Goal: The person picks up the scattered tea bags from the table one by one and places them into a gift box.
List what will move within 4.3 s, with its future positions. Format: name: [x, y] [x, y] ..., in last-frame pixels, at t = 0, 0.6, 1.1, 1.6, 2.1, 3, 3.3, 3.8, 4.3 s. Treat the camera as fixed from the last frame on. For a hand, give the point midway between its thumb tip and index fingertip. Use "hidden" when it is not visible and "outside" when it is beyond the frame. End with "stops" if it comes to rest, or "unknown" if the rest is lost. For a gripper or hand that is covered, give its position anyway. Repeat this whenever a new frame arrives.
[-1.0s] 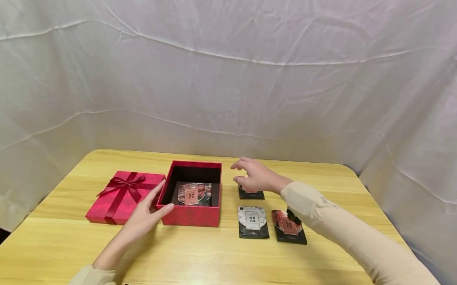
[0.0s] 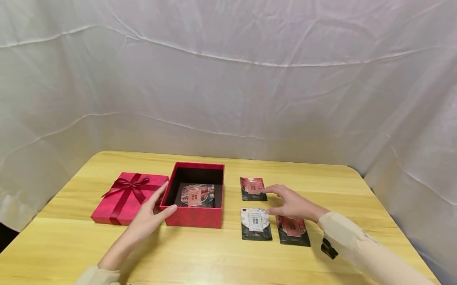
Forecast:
red and black tea bag: [293, 230] [293, 230] [293, 230] [292, 227] [291, 226] [288, 219] [287, 217] [285, 214] [283, 209]
right hand: [266, 200] [284, 213] [295, 224] [295, 227] [294, 226] [289, 220] [287, 219] [285, 217] [285, 211]

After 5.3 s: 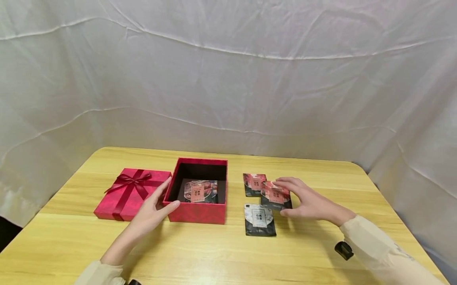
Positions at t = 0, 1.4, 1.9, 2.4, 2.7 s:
red and black tea bag: [276, 196] [261, 184] [254, 175] [240, 174] [234, 175]
right hand: [278, 197] [263, 186] [256, 177] [242, 176] [235, 178]

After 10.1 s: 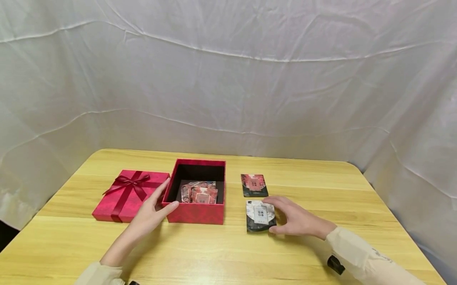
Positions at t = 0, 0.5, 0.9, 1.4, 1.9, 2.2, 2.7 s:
white and black tea bag: [261, 215] [262, 207] [263, 203] [256, 194] [251, 185] [248, 180] [230, 182]
right hand: [267, 214] [269, 206] [269, 201] [262, 193] [259, 183] [255, 177] [237, 179]

